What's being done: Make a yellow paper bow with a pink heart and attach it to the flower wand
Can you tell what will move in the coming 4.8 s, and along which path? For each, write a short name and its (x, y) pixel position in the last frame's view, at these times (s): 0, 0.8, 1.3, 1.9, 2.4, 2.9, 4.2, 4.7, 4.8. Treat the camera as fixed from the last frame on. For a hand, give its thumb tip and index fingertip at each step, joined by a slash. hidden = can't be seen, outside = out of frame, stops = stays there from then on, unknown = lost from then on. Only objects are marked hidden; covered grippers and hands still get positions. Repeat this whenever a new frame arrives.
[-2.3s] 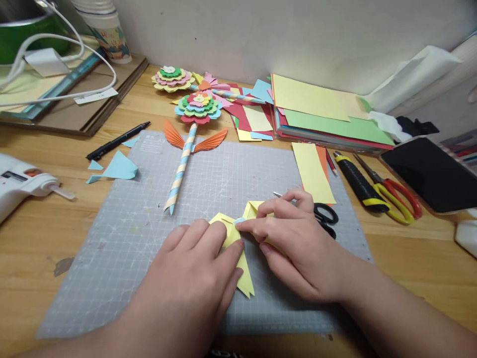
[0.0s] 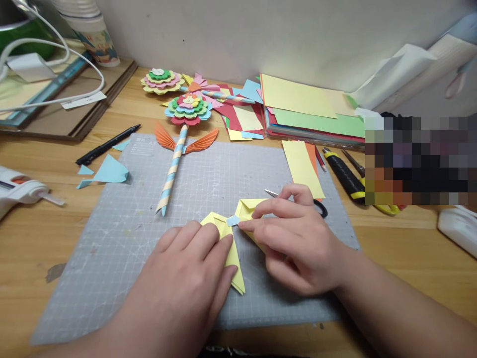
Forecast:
yellow folded paper bow: (233, 232) (230, 232) (233, 239) (245, 235) (244, 198) (224, 199) (237, 230) (239, 231) (242, 233)
left hand: (230, 260)/(234, 253) (227, 263)/(230, 257) (215, 240)/(199, 233) (209, 235)/(200, 239) (218, 261)/(230, 253) (214, 221)/(217, 220) (238, 236)/(239, 233) (238, 235)/(237, 230) (238, 247)/(236, 231)
right hand: (266, 245)/(249, 242) (258, 242)/(238, 238) (254, 219)/(252, 198) (271, 236)/(272, 226) (279, 208)/(282, 210) (313, 239)/(299, 241) (256, 241)/(247, 231) (250, 246)/(246, 233) (253, 242)/(251, 236)

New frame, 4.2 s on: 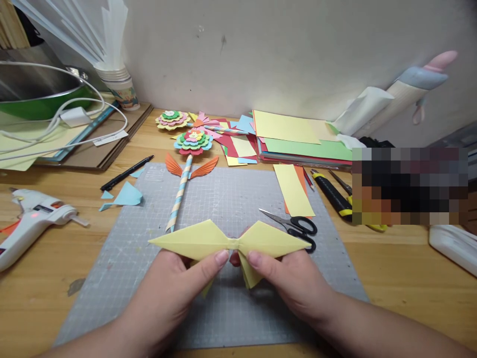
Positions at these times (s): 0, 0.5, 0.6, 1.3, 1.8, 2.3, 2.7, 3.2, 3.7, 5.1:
yellow folded paper bow: (233, 245) (234, 245) (236, 247) (240, 243) (242, 255) (241, 256) (234, 273) (227, 301) (227, 303) (228, 309)
curved light blue paper scrap: (127, 195) (127, 195) (127, 195) (127, 195) (134, 188) (139, 199) (169, 217) (208, 271) (216, 273) (217, 279)
left hand: (232, 249)/(235, 247) (233, 248)/(234, 245) (233, 259)/(232, 246) (141, 197)/(131, 203) (147, 191)/(125, 181) (154, 194)/(138, 195) (172, 208)/(171, 229) (221, 271)/(208, 269) (227, 275)/(216, 278) (229, 279)/(219, 283)
right hand: (246, 252)/(240, 245) (242, 257)/(240, 247) (244, 254)/(243, 250) (247, 248)/(246, 244) (245, 261)/(249, 258) (245, 259)/(249, 258) (244, 278)/(240, 270) (235, 310)/(226, 295) (235, 308)/(226, 300) (240, 315)/(228, 300)

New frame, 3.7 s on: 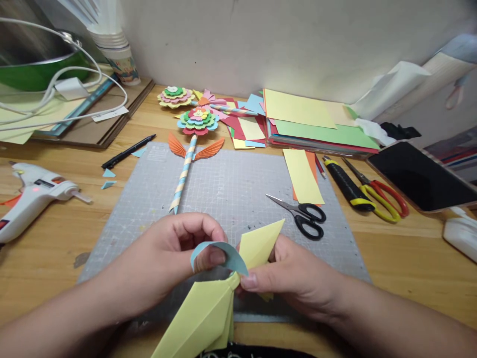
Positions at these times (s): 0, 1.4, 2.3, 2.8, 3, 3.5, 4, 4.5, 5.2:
yellow folded paper bow: (233, 282) (233, 288) (231, 290) (231, 292) (232, 289) (233, 284) (239, 306) (252, 318) (274, 291)
curved light blue paper scrap: (221, 253) (222, 258) (224, 260) (223, 254) (221, 247) (222, 241) (223, 231) (202, 201) (89, 160)
left hand: (233, 255)/(220, 258) (234, 259)/(223, 263) (235, 268)/(228, 265) (233, 259)/(221, 260) (229, 254)/(218, 256) (228, 248)/(219, 249) (227, 234)/(210, 234) (204, 202)/(196, 209) (86, 167)/(86, 179)
right hand: (242, 287)/(232, 279) (246, 294)/(233, 279) (242, 295)/(231, 278) (240, 297)/(218, 277) (242, 305)/(233, 282) (240, 295)/(245, 289) (271, 328)/(247, 313) (303, 332)/(273, 336) (310, 297)/(286, 293)

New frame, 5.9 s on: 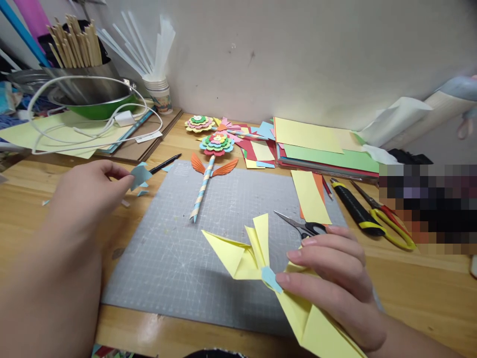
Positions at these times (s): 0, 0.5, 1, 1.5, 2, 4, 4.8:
yellow folded paper bow: (270, 279) (269, 281) (267, 282) (266, 274) (259, 276) (248, 253) (248, 260)
curved light blue paper scrap: (140, 175) (142, 177) (144, 179) (148, 178) (148, 178) (148, 178) (187, 187)
right hand: (299, 285)/(277, 281) (303, 287)/(278, 282) (301, 290)/(278, 284) (297, 274)/(274, 277) (278, 271)/(263, 274) (253, 253)/(257, 247) (253, 263)/(253, 255)

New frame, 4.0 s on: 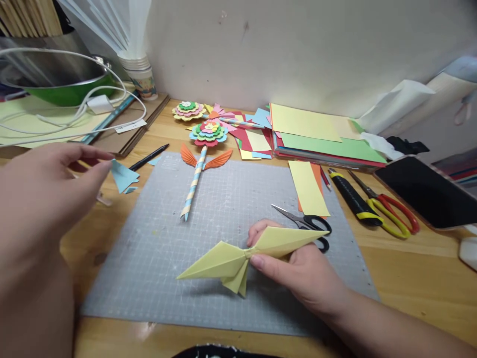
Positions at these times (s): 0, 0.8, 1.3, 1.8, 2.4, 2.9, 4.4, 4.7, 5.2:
yellow folded paper bow: (245, 256) (245, 265) (244, 280) (241, 274) (251, 296) (249, 293) (243, 296) (243, 297) (240, 300)
curved light blue paper scrap: (123, 176) (171, 184) (227, 234) (219, 225) (213, 219) (217, 225) (223, 257) (223, 257) (221, 260)
right hand: (250, 256)/(255, 248) (251, 269)/(250, 258) (249, 288)/(230, 263) (249, 283)/(245, 273) (250, 306)/(251, 306) (248, 302)/(250, 300) (248, 306)/(236, 284) (249, 304)/(237, 283) (248, 310)/(235, 289)

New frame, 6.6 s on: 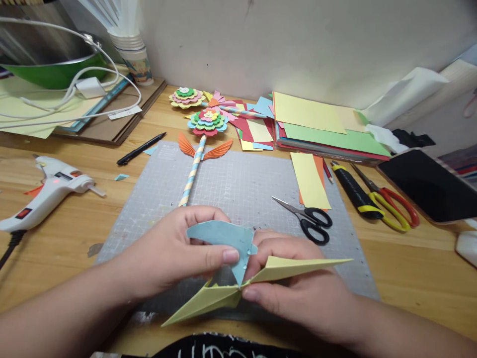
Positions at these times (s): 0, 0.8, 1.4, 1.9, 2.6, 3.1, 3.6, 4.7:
yellow folded paper bow: (241, 288) (258, 278) (282, 284) (286, 247) (253, 245) (251, 250) (250, 244) (277, 281)
curved light blue paper scrap: (228, 239) (163, 202) (102, 168) stops
right hand: (237, 295)/(250, 294) (254, 285)/(263, 286) (339, 300)/(291, 287) (302, 245)/(298, 251) (258, 254)/(264, 252) (255, 256)/(251, 244) (258, 241)/(254, 241) (277, 255)/(262, 256)

